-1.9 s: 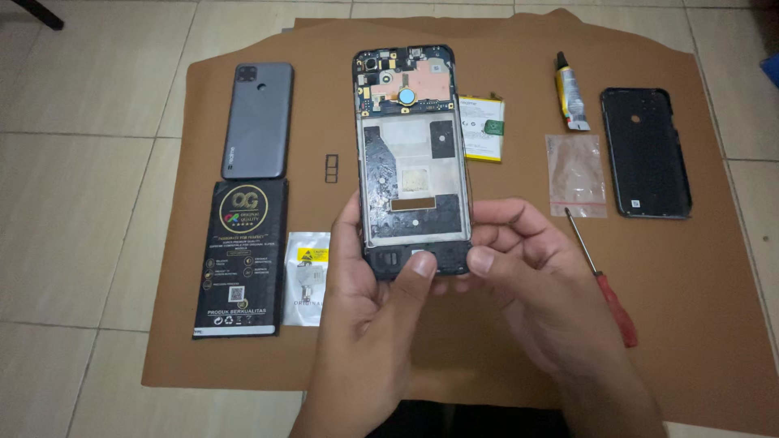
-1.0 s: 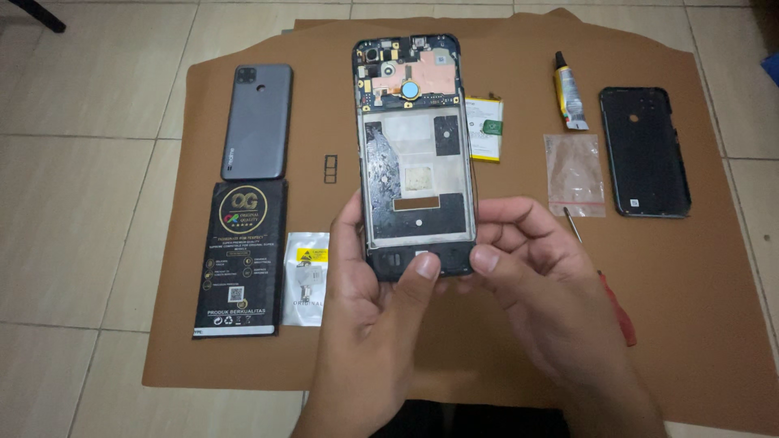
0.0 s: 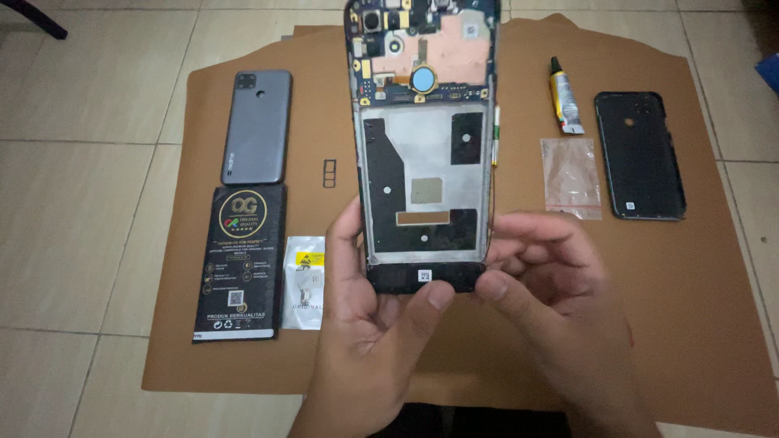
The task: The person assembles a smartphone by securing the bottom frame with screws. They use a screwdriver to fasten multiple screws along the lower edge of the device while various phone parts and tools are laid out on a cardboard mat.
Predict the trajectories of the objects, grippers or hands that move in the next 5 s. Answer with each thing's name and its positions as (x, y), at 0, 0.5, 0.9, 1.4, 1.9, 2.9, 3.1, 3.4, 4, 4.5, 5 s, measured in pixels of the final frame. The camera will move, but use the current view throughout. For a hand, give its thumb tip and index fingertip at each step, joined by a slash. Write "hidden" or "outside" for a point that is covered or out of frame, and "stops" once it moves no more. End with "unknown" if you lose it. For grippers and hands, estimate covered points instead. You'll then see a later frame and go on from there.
opened smartphone chassis: (422, 146) (431, 153) (429, 151) (427, 152) (421, 154) (426, 163) (425, 164) (424, 164) (433, 165) (433, 179) (422, 183)
left hand: (442, 287)/(383, 195) (448, 286)/(393, 195) (448, 286)/(393, 196) (450, 285)/(386, 199) (445, 272)/(390, 201) (444, 279)/(406, 211) (442, 278)/(405, 214) (446, 280)/(399, 215) (433, 278)/(413, 215) (427, 274)/(414, 214) (417, 266)/(406, 211)
right hand: (486, 277)/(497, 222) (478, 306)/(485, 236) (482, 301)/(497, 262) (485, 291)/(503, 249) (483, 286)/(495, 251) (480, 286)/(498, 258) (481, 286)/(500, 257) (482, 285)/(499, 249) (499, 276)/(508, 243) (491, 270)/(494, 234) (473, 282)/(466, 231)

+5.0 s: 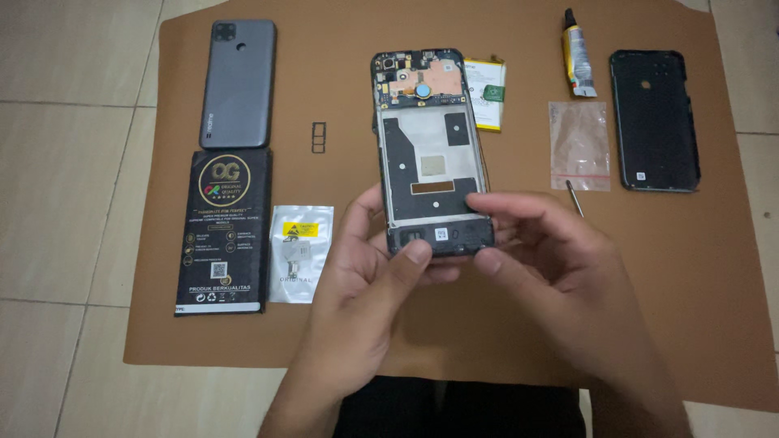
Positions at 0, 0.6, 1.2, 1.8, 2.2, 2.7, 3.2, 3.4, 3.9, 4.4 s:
opened smartphone chassis: (428, 151) (420, 158) (414, 147) (414, 134) (424, 137) (430, 144) (428, 170) (425, 164) (422, 217) (435, 230)
left hand: (422, 243)/(409, 182) (371, 214)/(401, 197) (375, 217)/(397, 199) (409, 236)/(401, 196) (440, 250)/(412, 198) (441, 250)/(416, 199) (415, 236)/(419, 205) (414, 244)/(412, 203) (421, 291)/(399, 249) (438, 323)/(435, 295)
right hand: (482, 260)/(475, 205) (468, 268)/(457, 222) (460, 265)/(452, 226) (491, 241)/(508, 194) (490, 245)/(510, 200) (481, 247)/(503, 198) (488, 238)/(492, 198) (481, 247)/(494, 205) (470, 281)/(483, 251) (464, 304)/(471, 269)

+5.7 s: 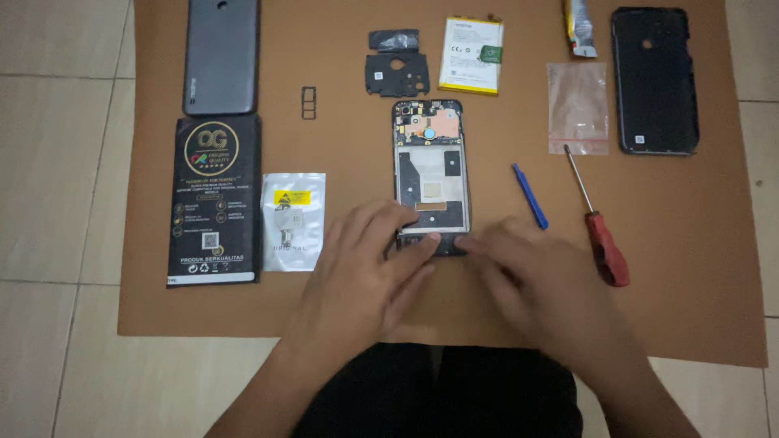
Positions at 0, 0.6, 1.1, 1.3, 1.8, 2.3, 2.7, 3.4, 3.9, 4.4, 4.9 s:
opened smartphone chassis: (431, 176) (434, 183) (448, 170) (478, 162) stops
clear zip bag with red seal: (577, 108) (577, 108) (577, 108) (577, 108) (577, 99) (594, 68) (564, 62) (519, 154) (558, 99) (534, 119) (543, 132)
left hand: (427, 274)/(432, 239) (404, 292)/(393, 218) (396, 280)/(413, 238) (422, 258)/(432, 225) (550, 155)/(570, 132) (558, 100)/(579, 87) (519, 89)/(523, 63) (509, 134)/(513, 133) (562, 130)/(544, 115) (527, 130)/(526, 133) (538, 149)/(522, 152)
right hand: (481, 264)/(461, 245) (479, 273)/(458, 241) (494, 283)/(465, 243) (492, 269)/(468, 237) (586, 157)/(582, 144) (587, 155)/(600, 114) (556, 170)/(564, 142) (539, 147)/(527, 146) (551, 136)/(549, 147) (537, 144)/(534, 149) (558, 138)/(572, 123)

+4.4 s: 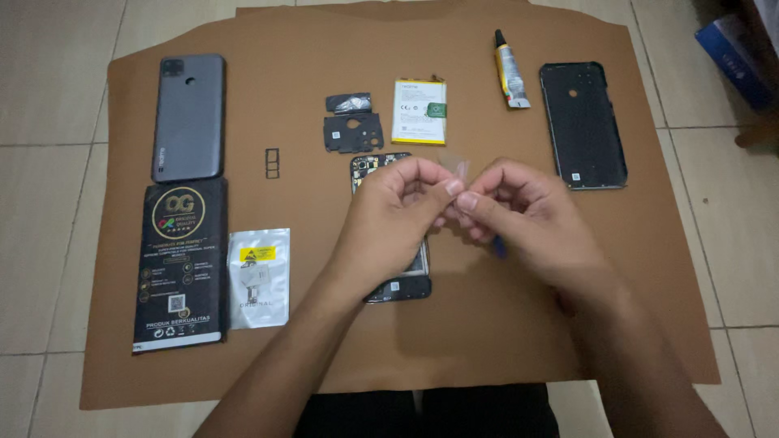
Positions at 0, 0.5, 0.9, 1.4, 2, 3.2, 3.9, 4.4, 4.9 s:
clear zip bag with red seal: (455, 180) (464, 190) (454, 191) (451, 192) (453, 182) (417, 192) (437, 196) stops
left hand: (456, 187)/(457, 189) (466, 204)/(455, 206) (420, 154)/(424, 166) (423, 180)/(408, 160) (430, 176)/(425, 164) (411, 187)/(402, 176) (431, 193)/(432, 153) (431, 197)/(433, 138) (436, 205)/(439, 133)
right hand: (466, 199)/(465, 203) (485, 192)/(495, 179) (486, 207)/(484, 201) (494, 205)/(500, 199) (503, 186)/(484, 180) (502, 199)/(494, 190) (460, 171)/(446, 148) (467, 167)/(462, 156) (461, 175)/(456, 166)

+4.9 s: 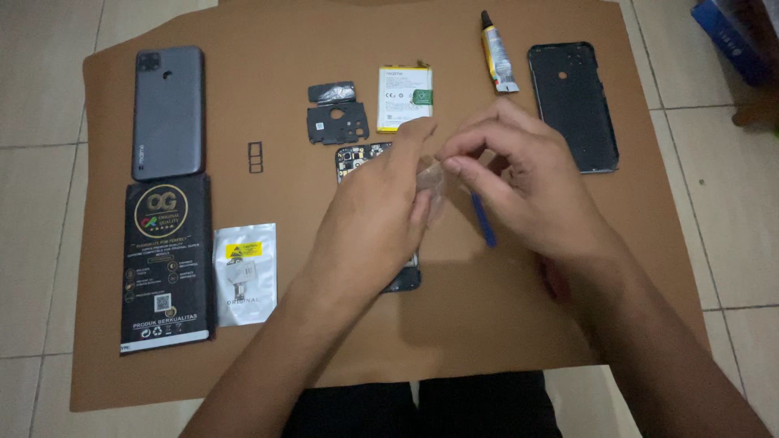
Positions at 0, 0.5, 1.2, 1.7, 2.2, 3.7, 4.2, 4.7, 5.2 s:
clear zip bag with red seal: (430, 183) (436, 174) (435, 174) (334, 142) (285, 167) stops
red-handled screwdriver: (553, 276) (553, 276) (553, 276) (553, 276) (553, 276) (526, 222) (522, 223) (544, 213) (528, 162)
left hand: (427, 196)/(428, 121) (425, 192)/(425, 130) (425, 191)/(425, 141) (353, 176)/(306, 118) (284, 193)/(231, 151) (386, 244)/(406, 249) (392, 264)/(408, 264) (386, 269)/(412, 256) (460, 291)/(471, 263)
right hand: (452, 164)/(447, 155) (467, 169)/(460, 145) (458, 166)/(462, 159) (514, 147)/(507, 136) (521, 255)/(546, 215) (537, 243)/(558, 218) (530, 247)/(548, 224) (558, 241)/(568, 218) (577, 136)/(590, 127)

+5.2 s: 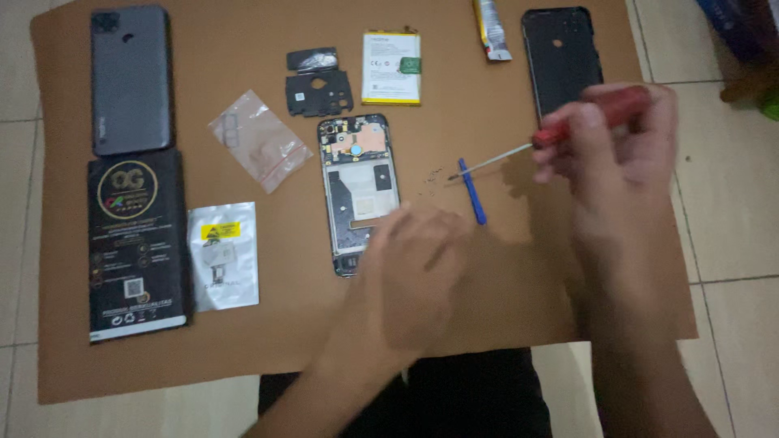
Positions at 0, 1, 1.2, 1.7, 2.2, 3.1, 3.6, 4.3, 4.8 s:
red-handled screwdriver: (542, 140) (514, 146) (508, 147) (526, 151) (517, 151) (523, 151) (522, 151) (524, 151) (533, 146)
left hand: (452, 273)/(464, 244) (469, 282)/(478, 250) (469, 281)/(478, 251) (416, 243)/(409, 221) (434, 202)/(428, 191) (434, 199)/(432, 189) (445, 182)/(437, 179) (451, 190)/(442, 190) (434, 187)/(427, 180)
right hand: (584, 108)/(597, 99) (557, 118)/(565, 115) (547, 122)/(558, 114) (572, 118)/(572, 120) (561, 117)/(560, 118) (568, 120)/(568, 117) (567, 120)/(561, 116) (572, 121)/(564, 119) (585, 120)/(581, 122)

